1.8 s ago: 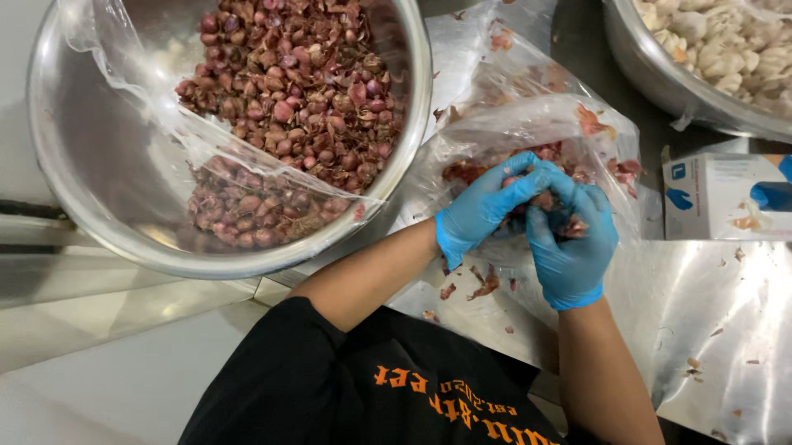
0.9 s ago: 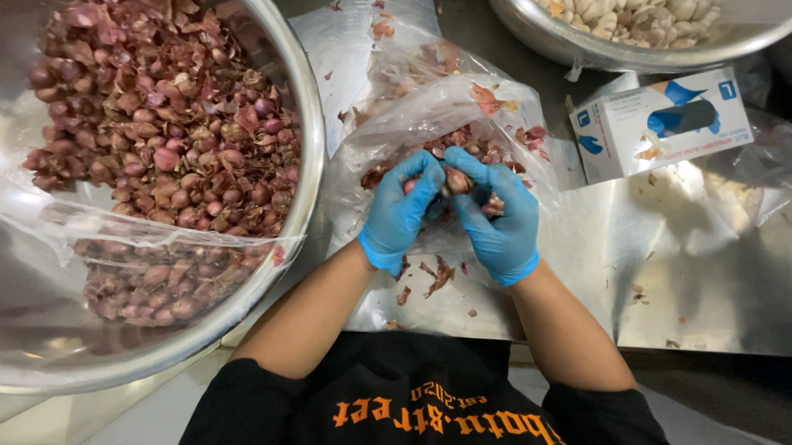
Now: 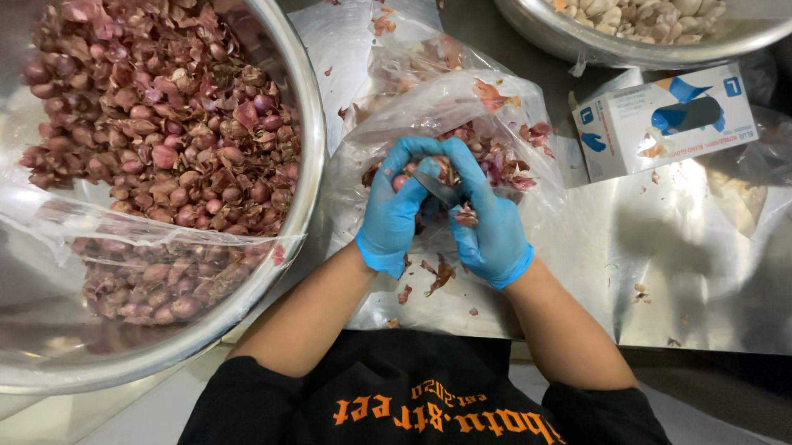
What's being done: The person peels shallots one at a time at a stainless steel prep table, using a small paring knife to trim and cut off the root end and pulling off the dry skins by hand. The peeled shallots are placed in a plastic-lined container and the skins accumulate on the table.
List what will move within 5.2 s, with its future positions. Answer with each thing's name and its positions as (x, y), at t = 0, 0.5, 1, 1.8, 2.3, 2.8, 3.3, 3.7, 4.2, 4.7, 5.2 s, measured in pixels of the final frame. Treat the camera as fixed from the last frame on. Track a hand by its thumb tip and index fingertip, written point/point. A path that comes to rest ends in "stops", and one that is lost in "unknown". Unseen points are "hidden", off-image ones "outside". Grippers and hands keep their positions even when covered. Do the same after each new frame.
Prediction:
small paring knife: (437, 189) (442, 188) (448, 187) (457, 189) (470, 177) (457, 177) (443, 177) (466, 178) (494, 179) (485, 187) (513, 165)
handful of shallots: (421, 176) (426, 176) (426, 177) (420, 180) (435, 189) (425, 172) (414, 170) (399, 161) (437, 174) (445, 194) (442, 195)
left hand: (436, 167)/(441, 153) (441, 172)/(445, 159) (441, 173)/(446, 161) (446, 181)/(440, 179) (460, 188)/(454, 187) (427, 154)/(434, 157) (433, 160)/(437, 156) (427, 149)/(424, 158) (439, 169)/(451, 166) (463, 194)/(459, 179) (460, 195)/(456, 191)
right hand: (464, 211)/(465, 148) (489, 195)/(488, 132) (464, 204)/(463, 148) (468, 203)/(459, 159) (475, 203)/(466, 169) (474, 197)/(456, 152) (453, 198)/(455, 142) (468, 188)/(474, 132) (476, 185)/(472, 155) (471, 186)/(472, 168) (487, 175)/(478, 165)

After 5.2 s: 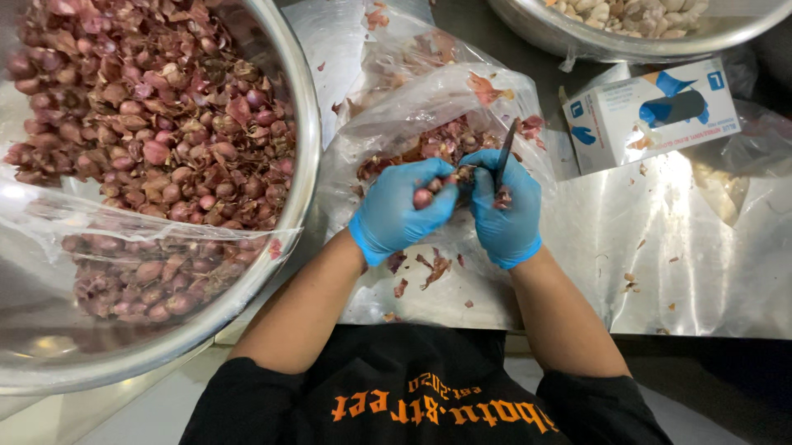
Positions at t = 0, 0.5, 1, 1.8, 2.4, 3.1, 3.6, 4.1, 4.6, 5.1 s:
small paring knife: (505, 158) (511, 159) (522, 160) (440, 264) (518, 214) (499, 169) (511, 160) (584, 99) (584, 105) (530, 115)
handful of shallots: (436, 189) (432, 175) (412, 157) (338, 306) (345, 300) (462, 179) (473, 174) (509, 131) (499, 126) (478, 125)
clear plastic bag of shallot skins: (443, 143) (443, 143) (443, 143) (443, 143) (457, 144) (465, 169) stops
left hand: (453, 189)/(449, 185) (452, 173)/(442, 152) (426, 156)/(437, 151) (344, 307)/(361, 287) (355, 298)/(373, 281) (491, 189)/(498, 174) (505, 188)/(527, 166) (536, 125)/(533, 106) (531, 132)/(536, 101) (509, 115)/(530, 93)
right hand: (480, 169)/(471, 159) (478, 165)/(473, 150) (488, 153)/(490, 131) (463, 260)/(440, 227) (489, 209)/(513, 217) (527, 188)/(506, 134) (528, 174)/(517, 129) (584, 138)/(576, 120) (608, 124)/(564, 102) (566, 160)/(586, 57)

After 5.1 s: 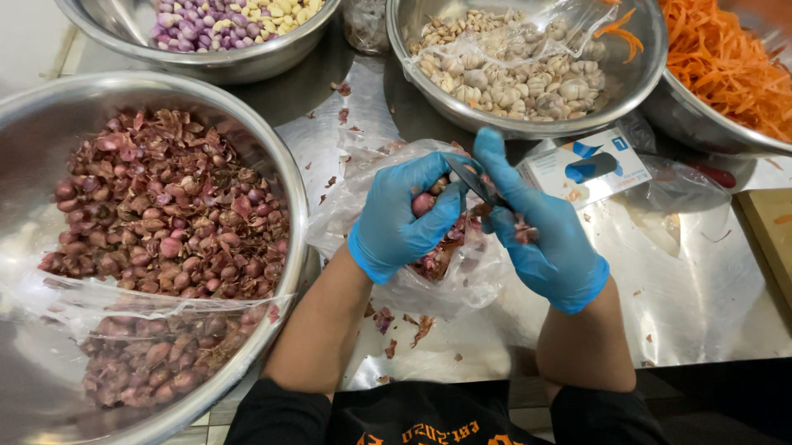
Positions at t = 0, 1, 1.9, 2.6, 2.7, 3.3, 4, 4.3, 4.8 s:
small paring knife: (475, 184) (468, 184) (477, 173) (477, 202) (480, 205) (488, 184) (489, 165) (486, 161) (488, 157)
handful of shallots: (434, 195) (431, 182) (422, 173) (429, 193) (428, 194) (431, 194) (418, 181) (429, 183) (439, 175)
left hand: (456, 185)/(469, 168) (451, 178)/(455, 169) (440, 160)/(447, 140) (468, 202)/(456, 177) (467, 202)/(454, 179) (458, 197)/(460, 156) (393, 136)/(423, 151) (420, 143)/(438, 157) (462, 160)/(472, 171)
right hand: (512, 215)/(506, 139) (497, 224)/(472, 151) (488, 188)/(451, 155) (491, 239)/(465, 174) (491, 244)/(467, 173) (515, 203)/(466, 171) (493, 176)/(487, 128) (494, 171)/(481, 130) (499, 178)/(484, 131)

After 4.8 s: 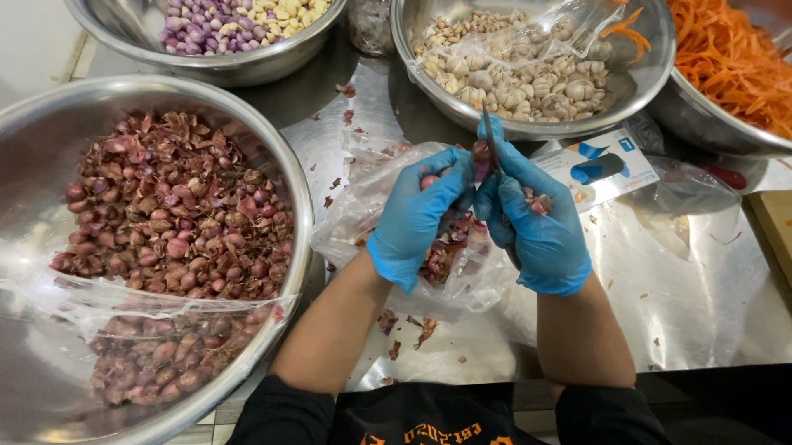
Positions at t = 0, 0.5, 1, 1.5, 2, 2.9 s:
small paring knife: (493, 158) (532, 139) (472, 177) (481, 162) (457, 168) (469, 183)
left hand: (467, 162)/(476, 172) (475, 182)/(481, 181) (462, 176)/(471, 169) (458, 172)/(464, 163) (452, 175)/(456, 160) (444, 158)/(453, 167)
right hand: (503, 179)/(488, 132) (529, 162)/(537, 105) (492, 208)/(489, 136) (496, 223)/(481, 139) (485, 208)/(477, 144) (473, 208)/(473, 141)

